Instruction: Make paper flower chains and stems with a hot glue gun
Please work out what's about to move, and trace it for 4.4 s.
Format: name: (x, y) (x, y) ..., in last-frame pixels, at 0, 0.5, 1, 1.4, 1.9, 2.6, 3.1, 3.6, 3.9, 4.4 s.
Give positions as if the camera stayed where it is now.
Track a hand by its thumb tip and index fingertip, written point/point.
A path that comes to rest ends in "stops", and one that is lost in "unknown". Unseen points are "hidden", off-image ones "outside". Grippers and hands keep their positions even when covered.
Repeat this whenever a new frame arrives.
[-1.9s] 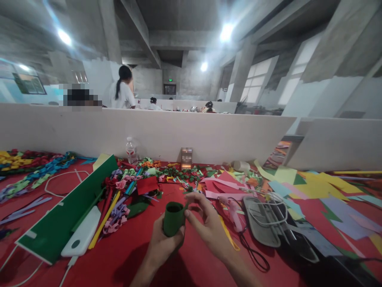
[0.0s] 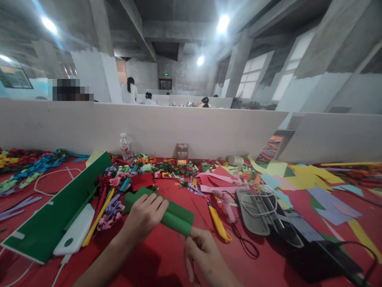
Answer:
rolled green paper tube: (159, 211) (161, 218) (161, 209) (158, 212) (162, 217) (160, 222) (162, 216) (163, 216) (160, 214) (172, 204)
left hand: (159, 205)/(164, 207) (162, 211)/(164, 217) (159, 197)/(161, 201) (163, 204)/(164, 209) (164, 209)/(166, 211) (161, 222)/(163, 223) (167, 204)/(168, 206) (164, 204)/(167, 208) (164, 202)/(167, 205) (145, 220)/(135, 204)
right hand: (179, 231)/(172, 244) (178, 247)/(180, 252) (180, 233)/(179, 250) (192, 228)/(185, 261) (180, 235)/(182, 259) (179, 247)/(179, 254) (187, 238)/(173, 252) (180, 239)/(181, 260) (186, 239)/(180, 256) (193, 228)/(189, 254)

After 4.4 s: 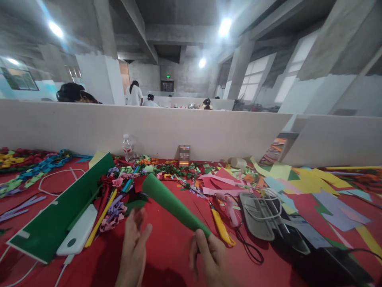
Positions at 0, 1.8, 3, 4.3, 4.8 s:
rolled green paper tube: (174, 206) (159, 223) (154, 223) (147, 216) (148, 217)
left hand: (147, 222)/(137, 206) (159, 197)/(156, 215) (146, 197)/(141, 212) (145, 195)/(143, 213) (145, 194)/(141, 210)
right hand: (196, 231)/(192, 258) (172, 271)/(164, 265) (177, 281)/(191, 237) (187, 258)/(169, 241) (188, 256)/(176, 240)

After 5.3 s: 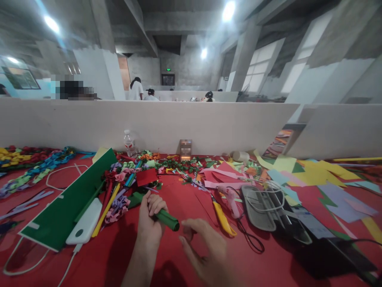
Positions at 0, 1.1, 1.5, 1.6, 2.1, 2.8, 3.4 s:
rolled green paper tube: (157, 210) (150, 204) (155, 207) (156, 207) (156, 208) (152, 210) (157, 208)
left hand: (153, 191)/(148, 203) (145, 185)/(145, 203) (155, 186)/(152, 203) (154, 185)/(151, 203) (153, 185)/(150, 202) (148, 186)/(150, 198) (154, 184)/(154, 199)
right hand: (186, 233)/(182, 227) (194, 243)/(173, 232) (176, 254)/(173, 253) (178, 256)/(169, 240) (203, 245)/(176, 237) (179, 256)/(173, 241) (182, 266)/(168, 242)

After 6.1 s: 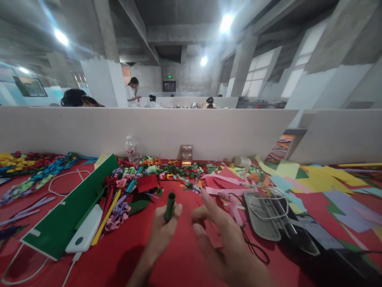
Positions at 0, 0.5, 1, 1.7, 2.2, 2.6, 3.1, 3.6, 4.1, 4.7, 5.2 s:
rolled green paper tube: (169, 210) (171, 220) (169, 226) (163, 221) (164, 228) (166, 242) (167, 251) (164, 257) (165, 264) (165, 270) (170, 225)
left hand: (180, 206)/(174, 222) (181, 216)/(174, 228) (177, 228)/(176, 234) (174, 210)/(172, 218) (175, 225)/(170, 230) (167, 246)/(165, 250) (169, 261)/(162, 265) (167, 274)/(158, 265) outside/(158, 282) outside/(155, 286) (179, 226)/(179, 220)
right hand: (196, 223)/(192, 190) (201, 234)/(184, 209) (206, 236)/(190, 229) (209, 251)/(193, 232) (204, 259)/(201, 261) (211, 253)/(201, 253) (212, 249)/(200, 251) (210, 252)/(197, 254) (209, 253)/(200, 255) (200, 278)/(193, 278) (197, 220)/(195, 230)

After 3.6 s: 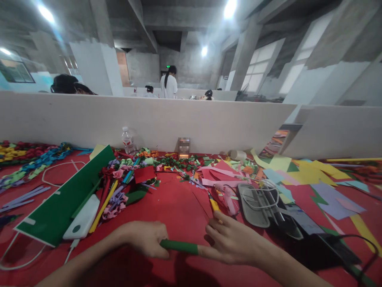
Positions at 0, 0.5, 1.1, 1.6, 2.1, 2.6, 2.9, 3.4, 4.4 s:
rolled green paper tube: (161, 243) (161, 250) (161, 255) (167, 214) (161, 210) (159, 213) (156, 212) (153, 212) (157, 222)
left hand: (164, 258)/(155, 251) (171, 274)/(155, 266) outside/(152, 269) (175, 215)/(176, 209) (171, 201)/(167, 207) (165, 205)/(165, 208) (162, 202)/(159, 207) (160, 198)/(153, 207) (162, 227)/(161, 230)
right hand: (204, 238)/(192, 240) (203, 239)/(195, 241) (195, 261)/(188, 261) (194, 209)/(192, 219) (194, 217)/(189, 223) (193, 215)/(191, 229) (196, 219)/(188, 215) (198, 226)/(189, 225) (189, 247)/(178, 227)

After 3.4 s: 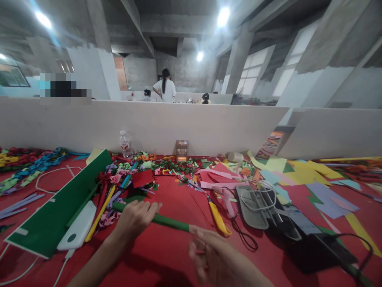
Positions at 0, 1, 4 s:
rolled green paper tube: (152, 217) (156, 228) (162, 224)
left hand: (158, 203)/(152, 212) (161, 233)/(160, 236) (167, 225)/(165, 229)
right hand: (198, 230)/(188, 230) (189, 253)/(177, 232) (203, 229)/(201, 224)

